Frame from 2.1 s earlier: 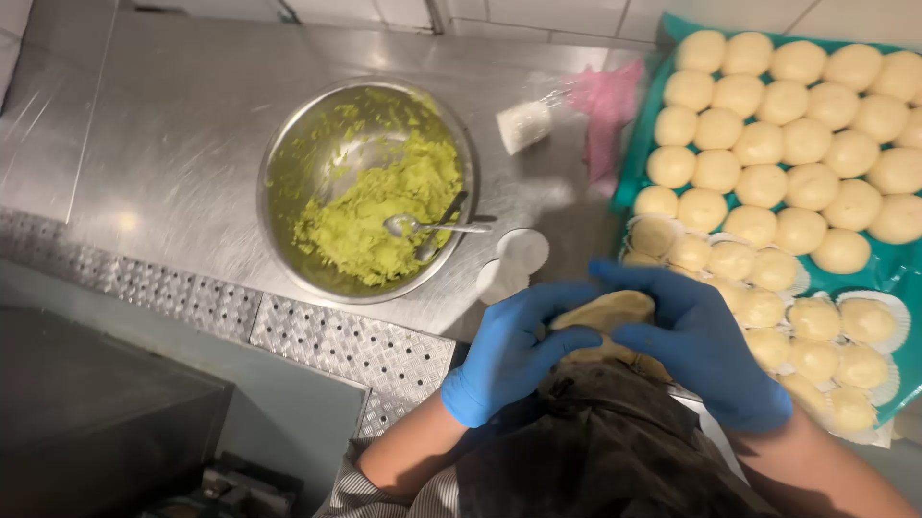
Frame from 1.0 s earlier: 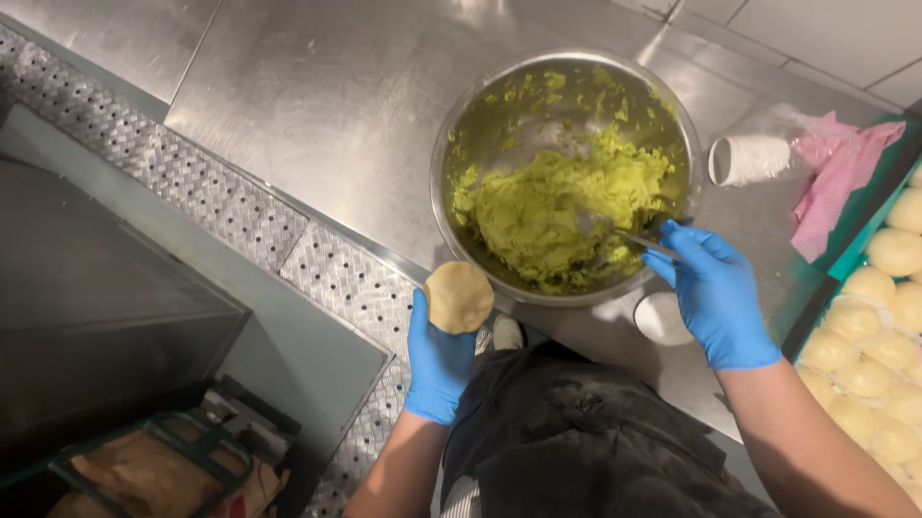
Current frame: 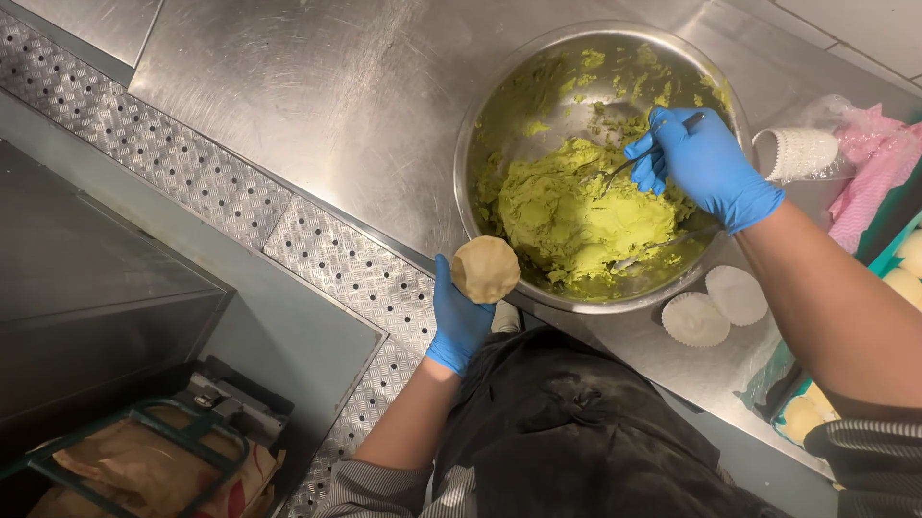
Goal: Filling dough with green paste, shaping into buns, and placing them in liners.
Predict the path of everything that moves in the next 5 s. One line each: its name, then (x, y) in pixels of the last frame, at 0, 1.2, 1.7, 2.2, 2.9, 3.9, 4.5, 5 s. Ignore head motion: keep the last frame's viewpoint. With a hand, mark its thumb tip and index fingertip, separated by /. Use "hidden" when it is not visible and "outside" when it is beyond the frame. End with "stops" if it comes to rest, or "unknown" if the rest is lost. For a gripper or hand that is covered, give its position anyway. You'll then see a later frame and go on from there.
dough round with green filling: (486, 269) (566, 233) (579, 246) (549, 251) (427, 283) (422, 297) (430, 293) (426, 288)
metal spoon: (622, 168) (581, 273) (619, 305) (690, 255) hidden hidden hidden hidden
left hand: (434, 256)/(476, 243) (545, 221)/(550, 205) (579, 267)/(559, 210) (549, 275)/(545, 228) (395, 277)/(416, 265) (380, 288)/(410, 276) (390, 282)/(422, 267) (387, 284)/(414, 265)
right hand: (656, 116)/(638, 155) (570, 322)/(592, 330) (617, 373)/(626, 347) (773, 318)/(735, 332) (513, 140)/(519, 149) (489, 165)/(481, 186) (482, 203)/(480, 200) (500, 222)/(494, 232)

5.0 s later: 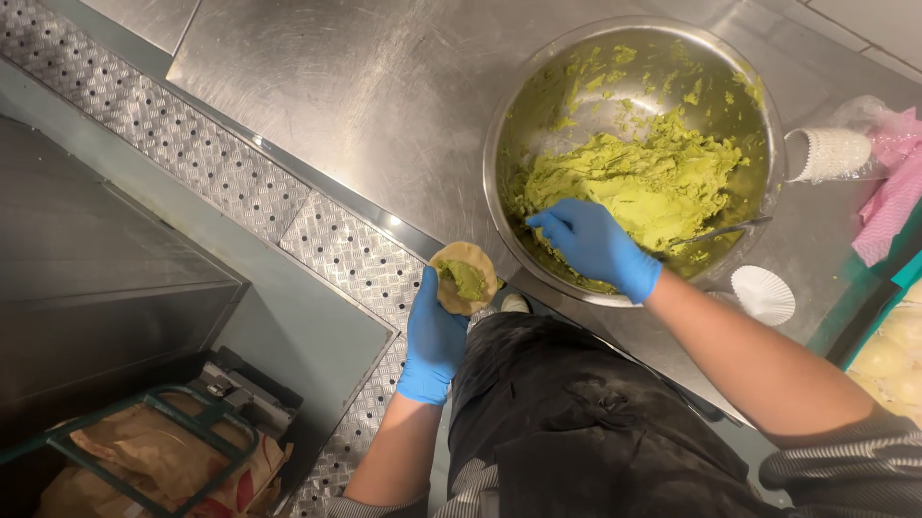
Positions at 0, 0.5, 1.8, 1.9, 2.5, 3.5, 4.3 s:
dough round with green filling: (462, 278) (529, 240) (709, 323) (778, 379) outside outside outside
metal spoon: hidden (628, 263) (730, 251) stops
left hand: (425, 270)/(451, 254) (497, 229)/(530, 211) (700, 318)/(710, 298) (776, 371)/(788, 345) outside outside outside
right hand: (545, 215)/(536, 225) (674, 313)/(650, 292) (779, 384)/(805, 346) (817, 427)/(826, 400) outside outside outside

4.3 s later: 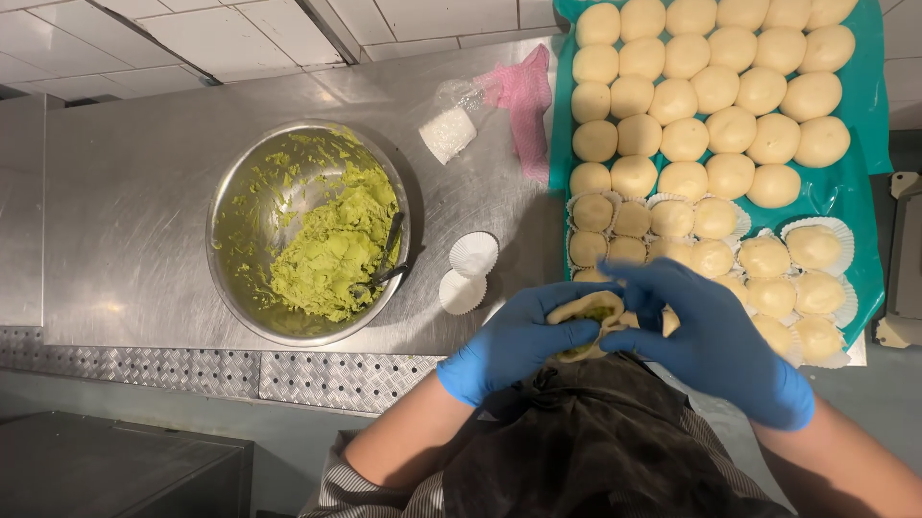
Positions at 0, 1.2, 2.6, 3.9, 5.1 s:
dough round with green filling: (586, 322) (585, 304) (593, 326) (576, 324) (564, 322)
left hand: (586, 338)/(614, 292) (569, 296)/(606, 256) (595, 313)/(614, 285) (549, 307)/(594, 289) (510, 254)/(603, 254)
right hand: (611, 348)/(608, 265) (628, 316)/(635, 300) (600, 338)/(609, 301) (598, 348)/(602, 334) (576, 355)/(581, 310)

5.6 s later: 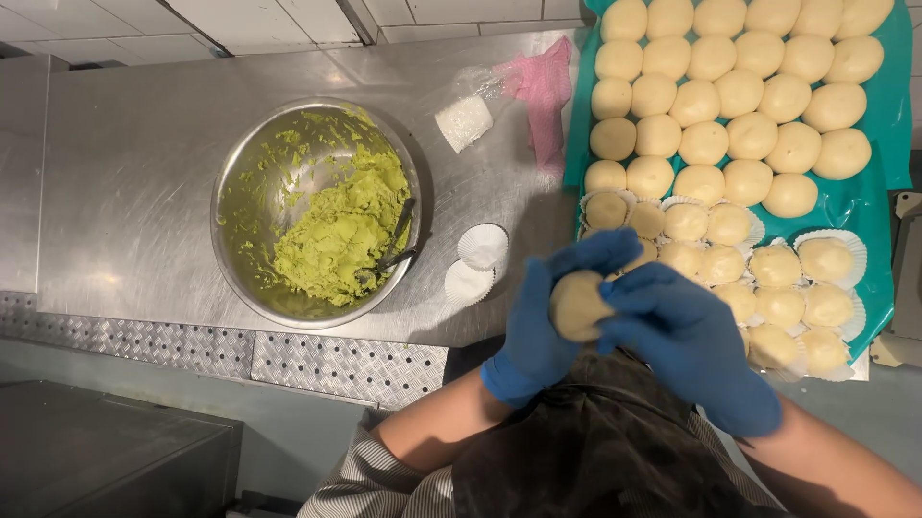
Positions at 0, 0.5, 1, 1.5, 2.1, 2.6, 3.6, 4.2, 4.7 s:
dough round with green filling: (581, 305) (568, 304) (555, 303) (715, 298) (645, 283) (619, 256) (619, 271) (646, 241) (836, 177)
white paper liner: (483, 246) (483, 246) (483, 246) (483, 246) (491, 223) (564, 250) (588, 231) (645, 228) (826, 182)
left hand: (540, 255)/(616, 240) (522, 258)/(592, 235) (514, 256)/(587, 223) (480, 223)/(475, 211) (475, 221)/(466, 221) (543, 249)/(526, 257) (567, 241)/(583, 213) (582, 258)/(594, 237) (653, 253)/(642, 212)
right hand: (604, 324)/(612, 310) (593, 325)/(597, 310) (598, 341)/(594, 308) (686, 317)/(718, 281) (667, 270)/(635, 253) (581, 257)/(591, 228) (615, 274)/(597, 251) (615, 266)/(620, 246) (787, 207)/(788, 191)

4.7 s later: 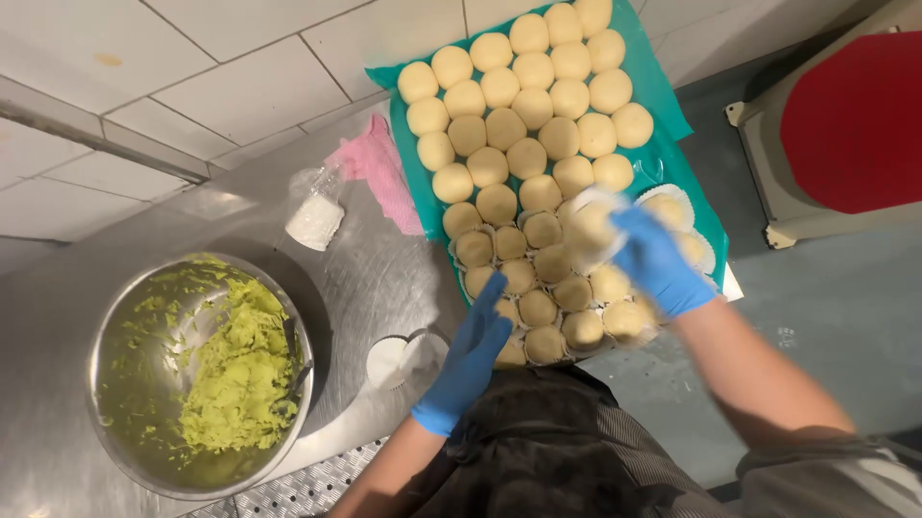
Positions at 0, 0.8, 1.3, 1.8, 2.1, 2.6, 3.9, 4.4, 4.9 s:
dough round with green filling: (594, 227) (636, 200) (614, 214) stops
pale dough ball: (614, 173) (614, 173) (614, 173) (655, 176) (546, 250) (467, 348) (476, 361) (482, 363) (471, 387)
white paper liner: (592, 230) (635, 197) (617, 213) stops
left hand: (512, 311)/(499, 267) (509, 326)/(523, 307) (509, 329)/(524, 310) (499, 348)/(512, 324) (490, 347)/(468, 296) (463, 356)/(434, 313) (475, 380)/(449, 332) (465, 371)/(460, 351) (454, 376)/(452, 352)
right hand: (616, 219)/(614, 204) (640, 197)/(645, 189) (642, 176)/(660, 177) (655, 175)/(668, 161) (563, 227)/(558, 199) (492, 327)/(487, 304) (499, 335)/(504, 330) (504, 337)/(502, 328) (484, 416)/(466, 318)

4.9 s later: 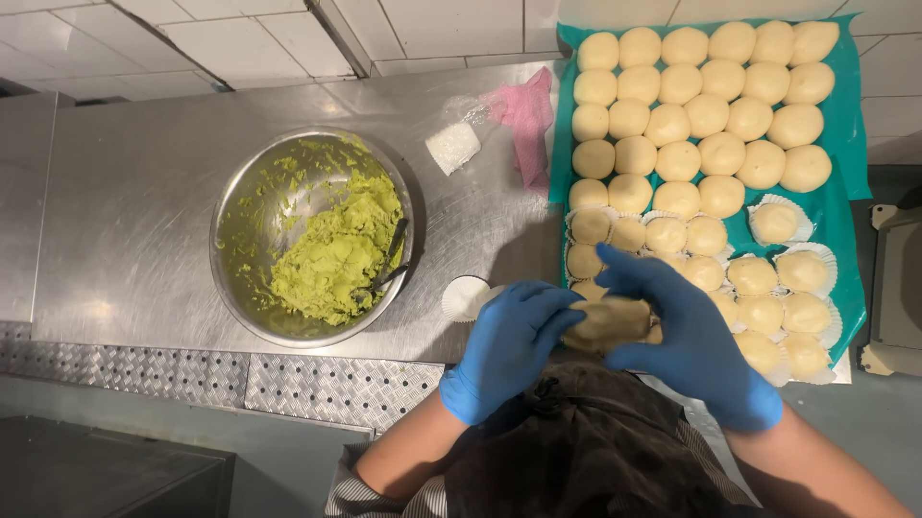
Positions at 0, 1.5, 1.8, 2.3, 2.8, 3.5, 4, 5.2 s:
pale dough ball: (608, 322) (419, 333) (289, 315) (276, 321) (290, 319) (292, 326) (296, 324) (283, 327)
metal spoon: (396, 243) (396, 243) (396, 243) (425, 244) (332, 242) (300, 244) hidden (357, 290)
left hand: (578, 313)/(579, 291) (375, 383)/(374, 275) (256, 312)/(297, 293) (230, 329)/(266, 305) (242, 324)/(275, 305) (242, 335)/(277, 313) (247, 332)/(281, 308) (232, 335)/(268, 312)
right hand: (590, 361)/(599, 267) (419, 334)/(406, 324) (390, 245)/(375, 203) (431, 231)/(439, 224) (330, 215)/(344, 234) (272, 201)/(275, 203) (286, 215)/(292, 228) (352, 283)/(368, 290)

